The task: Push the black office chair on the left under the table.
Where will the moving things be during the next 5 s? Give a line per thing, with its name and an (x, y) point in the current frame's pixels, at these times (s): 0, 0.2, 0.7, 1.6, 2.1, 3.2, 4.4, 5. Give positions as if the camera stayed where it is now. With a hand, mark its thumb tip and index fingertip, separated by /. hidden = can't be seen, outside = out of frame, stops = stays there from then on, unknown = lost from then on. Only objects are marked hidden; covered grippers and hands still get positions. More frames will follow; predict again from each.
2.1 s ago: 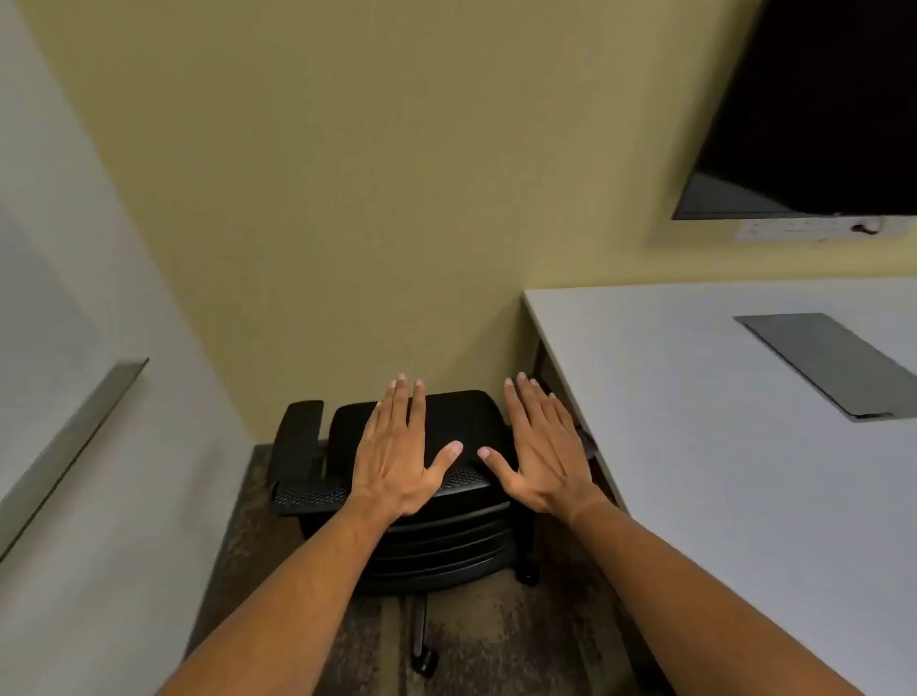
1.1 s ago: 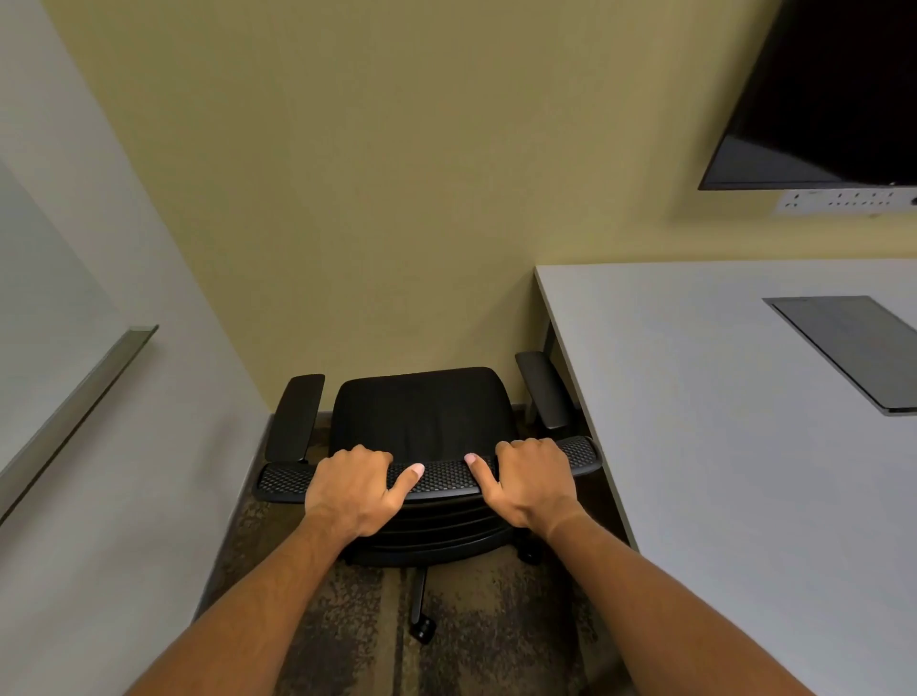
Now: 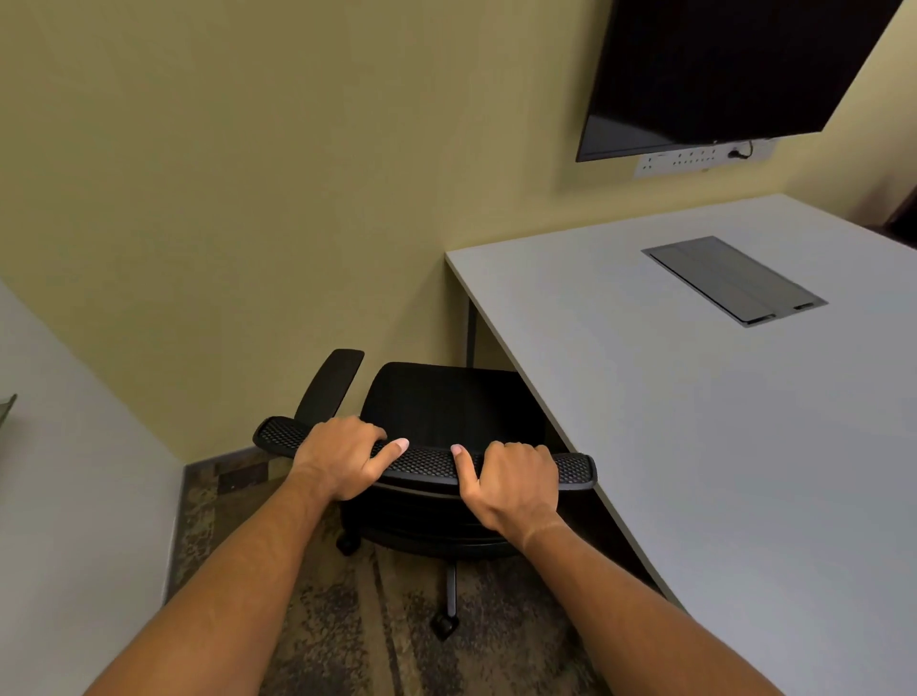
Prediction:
black mesh-back office chair: (433, 476) (445, 465) (454, 445) (470, 410) (477, 397) (512, 425) stops
left hand: (405, 439)/(383, 437) (419, 426)/(402, 420) (433, 384)/(427, 384) (448, 319)/(459, 319) (463, 294)/(477, 298) (486, 285)/(520, 244) (854, 682)/outside unknown
right hand: (456, 446)/(495, 487) (471, 437)/(506, 481) (476, 404)/(502, 450) (476, 345)/(521, 358) (471, 316)/(522, 334) (495, 293)/(559, 286) outside unknown

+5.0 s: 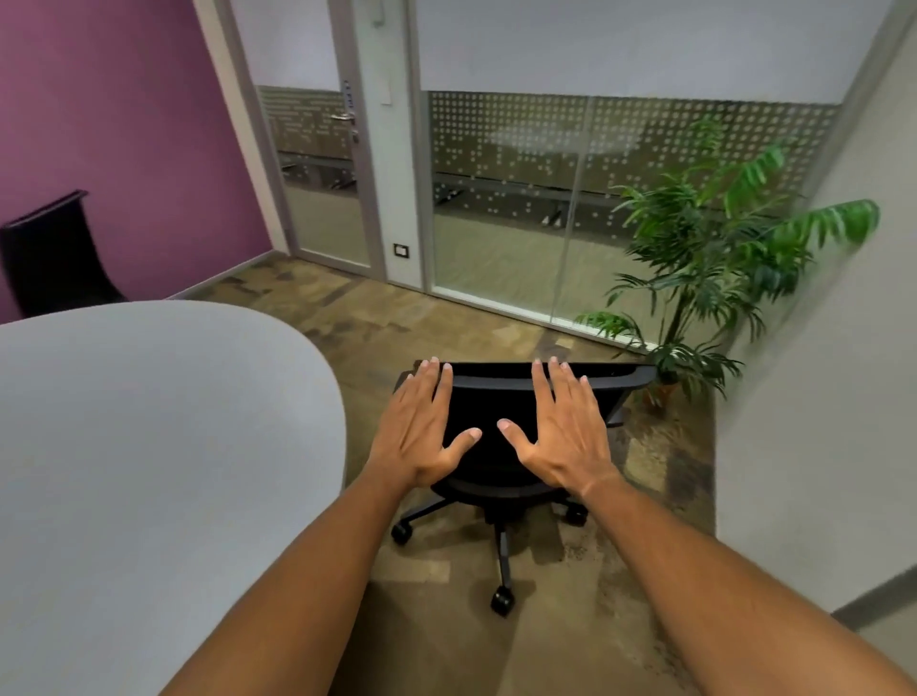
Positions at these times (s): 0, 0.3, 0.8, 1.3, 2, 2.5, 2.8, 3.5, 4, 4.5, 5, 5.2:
black solid-back office chair: (502, 445) (502, 445) (517, 416) (522, 425) (517, 470) (518, 522) (514, 523) (484, 564) (441, 572) (428, 564) (416, 563) (402, 568)
left hand: (478, 423)/(444, 360) (490, 378)/(462, 334) (496, 372)/(470, 344) (487, 376)/(475, 386) (478, 430)/(460, 441) (493, 504)/(471, 517) (511, 529)/(471, 531) (475, 569)/(432, 583) (417, 589)/(343, 599) (404, 578)/(327, 594) (402, 541)/(308, 585) (394, 539)/(296, 577)
right hand: (503, 418)/(540, 360) (536, 383)/(570, 342) (550, 368)/(566, 345) (550, 376)/(560, 365) (550, 432)/(557, 409) (567, 486)/(555, 446) (584, 490)/(558, 454) (530, 510)/(499, 471) (478, 520)/(444, 483) (457, 501)/(423, 467) (432, 493)/(399, 450) (416, 491)/(380, 446)

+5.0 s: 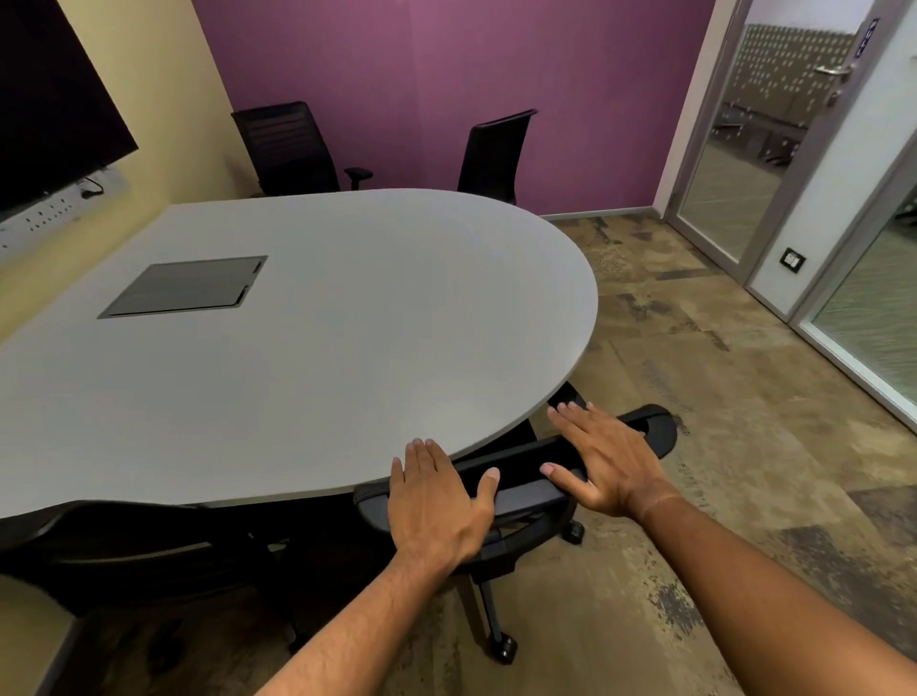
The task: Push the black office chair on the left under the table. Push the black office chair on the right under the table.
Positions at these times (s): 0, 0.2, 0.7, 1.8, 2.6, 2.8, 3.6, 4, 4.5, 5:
black solid-back office chair: (513, 509) (501, 501) (492, 482) (501, 471) (548, 420) (548, 420) hidden hidden hidden hidden
left hand: (491, 468)/(426, 436) (487, 461)/(425, 425) (487, 434)/(425, 402) (503, 420)/(445, 380) (640, 277)/(613, 222) (650, 245)/(626, 199) (717, 169)/(689, 134) (707, 146)/(679, 119) (666, 115)/(643, 94) (636, 99)/(613, 81)
right hand: (543, 460)/(556, 411) (532, 447)/(544, 396) (519, 414)/(531, 365) (533, 402)/(546, 335) (664, 281)/(709, 219) (674, 245)/(720, 191) (738, 172)/(767, 130) (717, 152)/(738, 119) (677, 117)/(692, 90) (642, 101)/(647, 77)

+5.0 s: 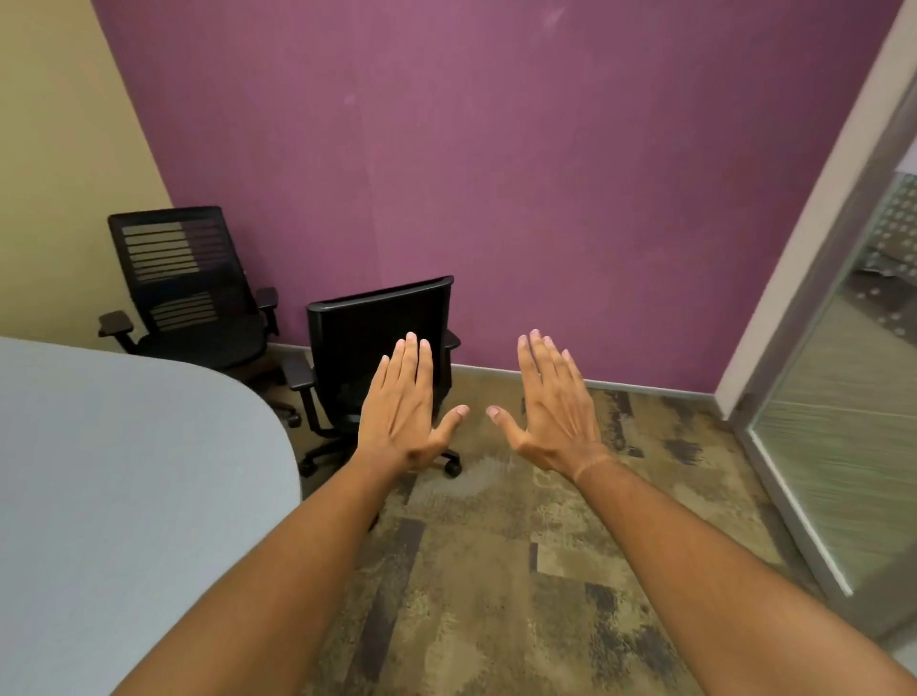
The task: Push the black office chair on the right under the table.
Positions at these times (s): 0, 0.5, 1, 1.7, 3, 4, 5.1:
black solid-back office chair: (370, 373) (370, 373) (370, 373) (383, 345) (396, 351) (384, 345) (364, 340)
left hand: (464, 400)/(420, 337) (414, 326)/(378, 292) (386, 296)/(354, 275) (368, 292)/(348, 289) (402, 296)/(390, 308) (400, 283)/(392, 297) (386, 267)/(371, 277)
right hand: (491, 405)/(527, 338) (446, 331)/(460, 286) (417, 290)/(426, 260) (405, 280)/(407, 275) (433, 275)/(423, 276) (413, 264)/(397, 264) (379, 253)/(362, 258)

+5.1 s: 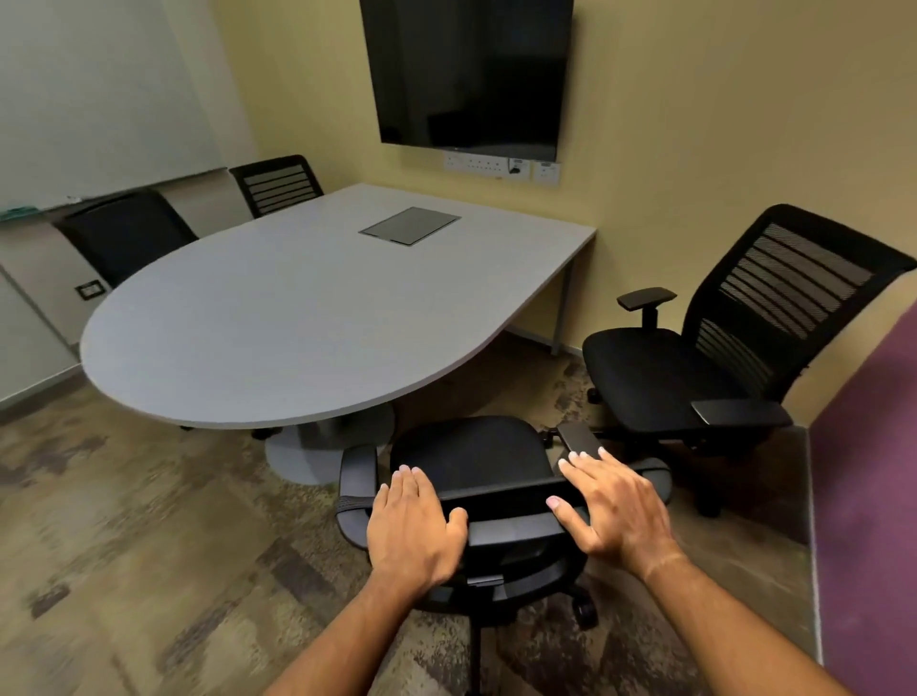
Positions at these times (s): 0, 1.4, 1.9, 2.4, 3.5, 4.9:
black solid-back office chair: (487, 531) (511, 400) (485, 384) (484, 377) (539, 319) (532, 292)
left hand: (455, 500)/(413, 460) (466, 397)/(418, 386) (436, 374)/(395, 367) (437, 365)/(398, 356) (496, 315)/(457, 313) (500, 284)/(461, 281)
right hand: (554, 500)/(569, 471) (530, 371)/(527, 363) (498, 353)/(496, 343) (499, 344)/(497, 332) (539, 288)/(523, 284) (529, 267)/(517, 252)

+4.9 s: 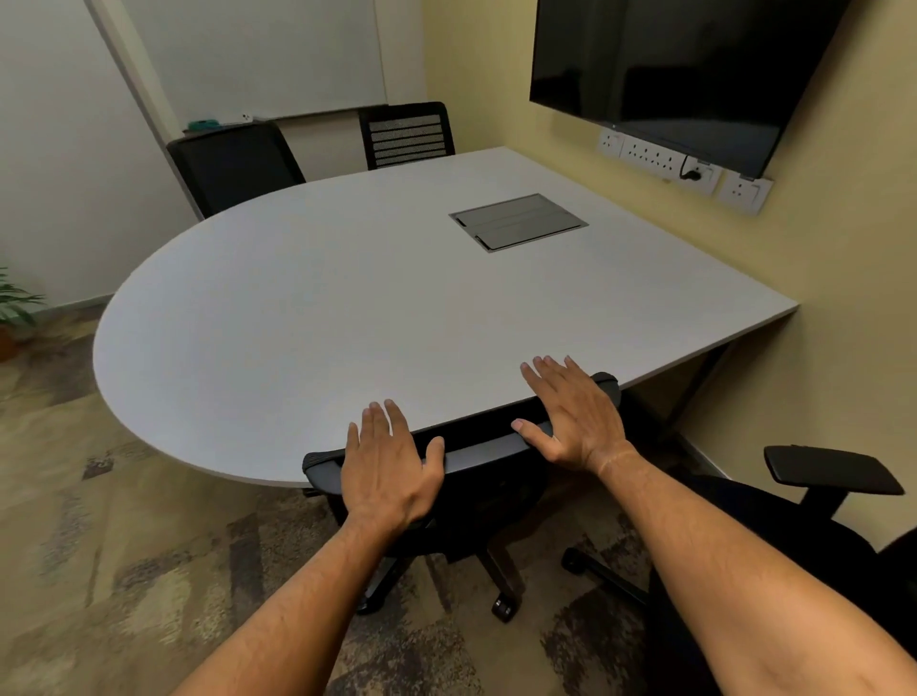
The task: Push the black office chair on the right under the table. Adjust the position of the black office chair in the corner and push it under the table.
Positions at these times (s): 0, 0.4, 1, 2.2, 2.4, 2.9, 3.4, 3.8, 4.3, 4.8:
black solid-back office chair: (466, 488) (463, 486) (569, 485) stops
black mesh-back office chair: (802, 552) (802, 552) (802, 552) outside outside outside outside outside outside outside
left hand: (437, 433)/(384, 396) (439, 434)/(391, 392) (717, 470)/(662, 396) outside outside outside outside outside outside outside
right hand: (515, 415)/(529, 364) (512, 421)/(535, 356) (773, 497)/(820, 419) outside outside outside outside outside outside outside

